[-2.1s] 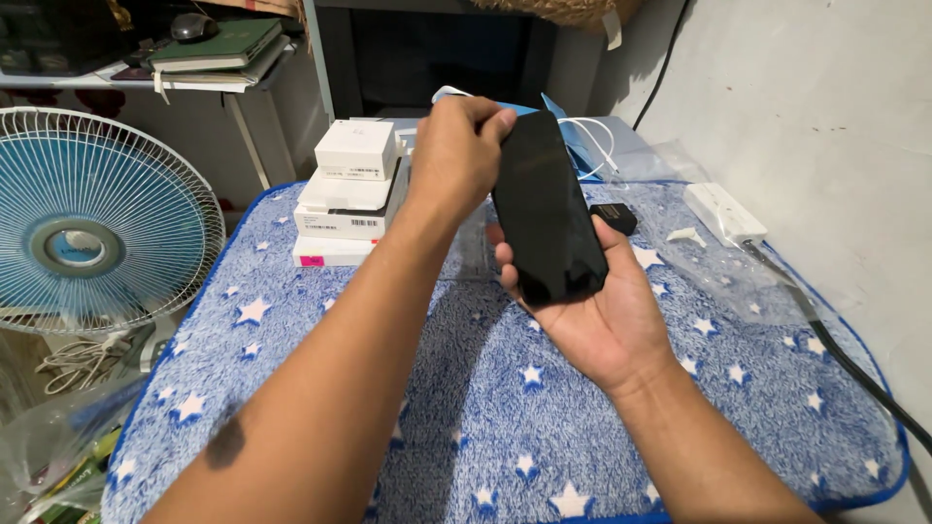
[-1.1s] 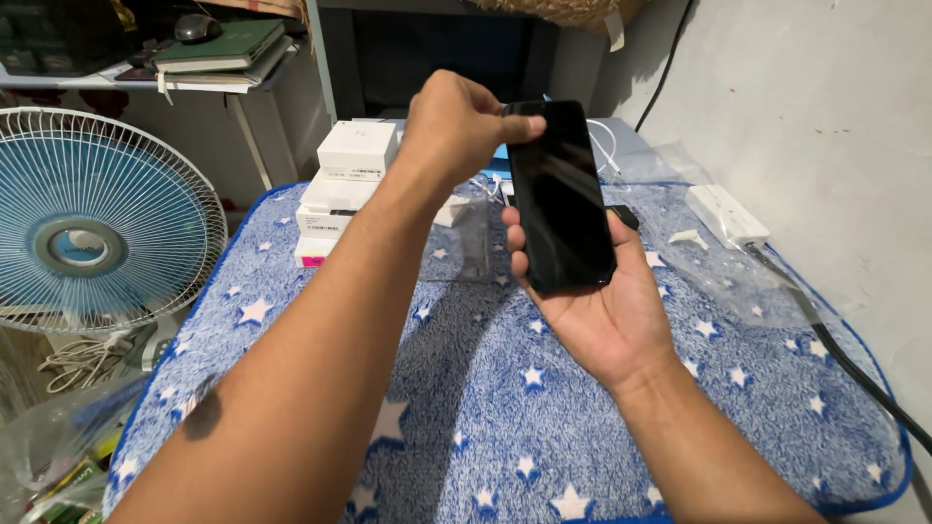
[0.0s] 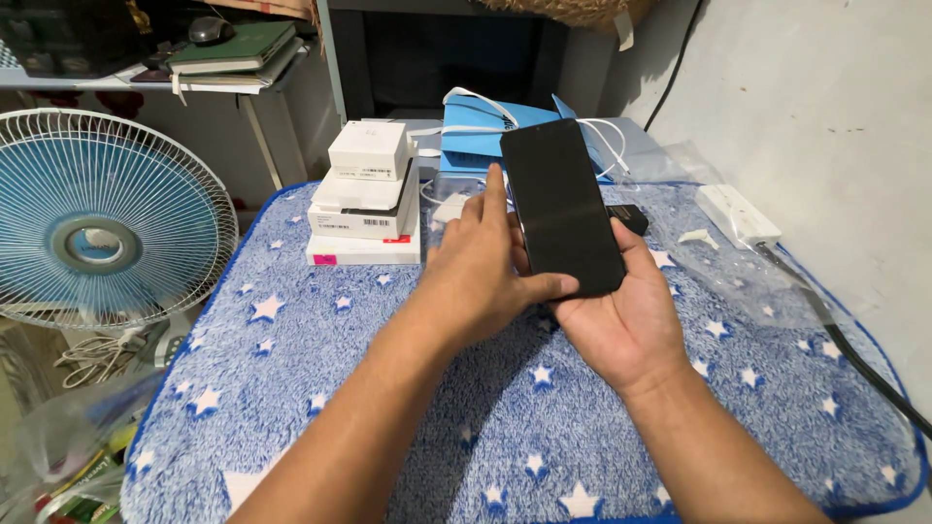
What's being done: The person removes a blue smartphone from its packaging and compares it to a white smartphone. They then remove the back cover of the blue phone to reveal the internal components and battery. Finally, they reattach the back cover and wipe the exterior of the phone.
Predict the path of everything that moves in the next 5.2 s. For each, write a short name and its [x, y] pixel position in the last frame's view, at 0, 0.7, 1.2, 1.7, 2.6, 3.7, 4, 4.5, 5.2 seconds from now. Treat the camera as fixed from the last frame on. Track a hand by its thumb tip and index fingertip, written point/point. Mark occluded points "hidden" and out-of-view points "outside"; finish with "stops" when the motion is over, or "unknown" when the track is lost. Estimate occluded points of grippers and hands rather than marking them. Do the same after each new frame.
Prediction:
dark smartphone: [562, 210] [565, 204] [573, 209] [570, 209] [571, 210] [557, 212] [548, 211] [545, 214] [529, 224]
left hand: [574, 294]/[482, 160] [574, 224]/[497, 135] [621, 278]/[512, 172] [585, 222]/[523, 177] [631, 266]/[507, 182] [534, 262]/[518, 192] [523, 217]/[498, 216] [507, 126]/[492, 155] [508, 121]/[479, 143]
right hand: [612, 223]/[568, 204] [617, 219]/[576, 202] [620, 223]/[577, 205] [617, 224]/[574, 204] [617, 227]/[574, 211] [603, 213]/[542, 199] [599, 208]/[531, 203] [594, 207]/[520, 208] [578, 211]/[504, 218]

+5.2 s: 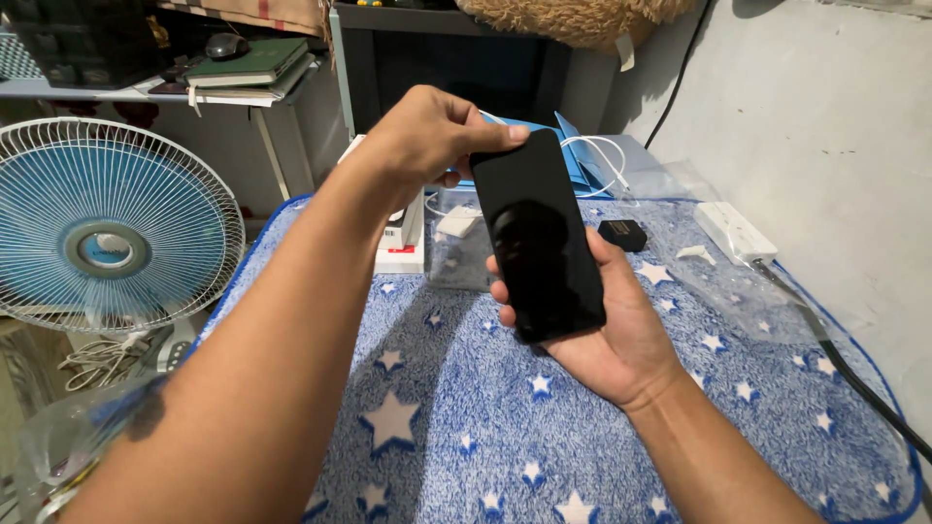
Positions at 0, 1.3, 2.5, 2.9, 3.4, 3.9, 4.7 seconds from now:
dark smartphone: [537, 236] [572, 232] [576, 232] [576, 232] [561, 229] [565, 236] [573, 234]
left hand: [518, 136]/[489, 156] [630, 333]/[537, 191] [597, 262]/[491, 152] [604, 312]/[519, 192] [559, 246]/[517, 198] [535, 148]/[485, 136] [578, 321]/[515, 224]
right hand: [586, 224]/[514, 229] [619, 231]/[575, 220] [621, 229]/[575, 215] [620, 230]/[578, 219] [610, 228]/[554, 218] [606, 228]/[547, 219] [617, 233]/[563, 220]

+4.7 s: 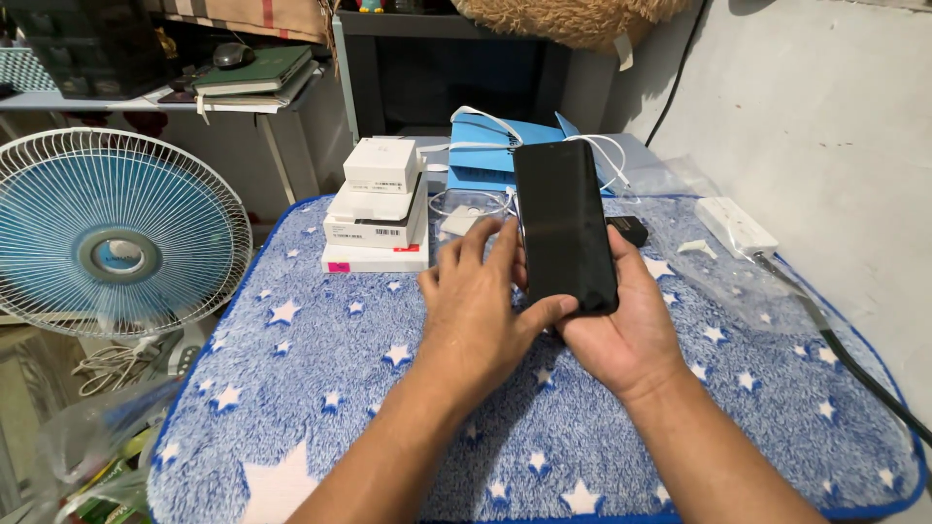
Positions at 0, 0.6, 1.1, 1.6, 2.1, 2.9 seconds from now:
dark smartphone: [565, 229] [559, 226] [584, 220] [583, 221] [562, 221] [540, 225]
clear phone case: [453, 241] [453, 241] [453, 241] [458, 173] [522, 203] [540, 223]
left hand: [572, 311]/[509, 221] [536, 246]/[508, 207] [499, 213]/[472, 203] [479, 210]/[466, 210] [485, 201]/[484, 182] [509, 227]/[499, 212]
right hand: [607, 226]/[556, 216] [596, 224]/[544, 214] [614, 220]/[565, 203] [616, 220]/[568, 203] [603, 224]/[563, 213] [582, 225]/[542, 214]

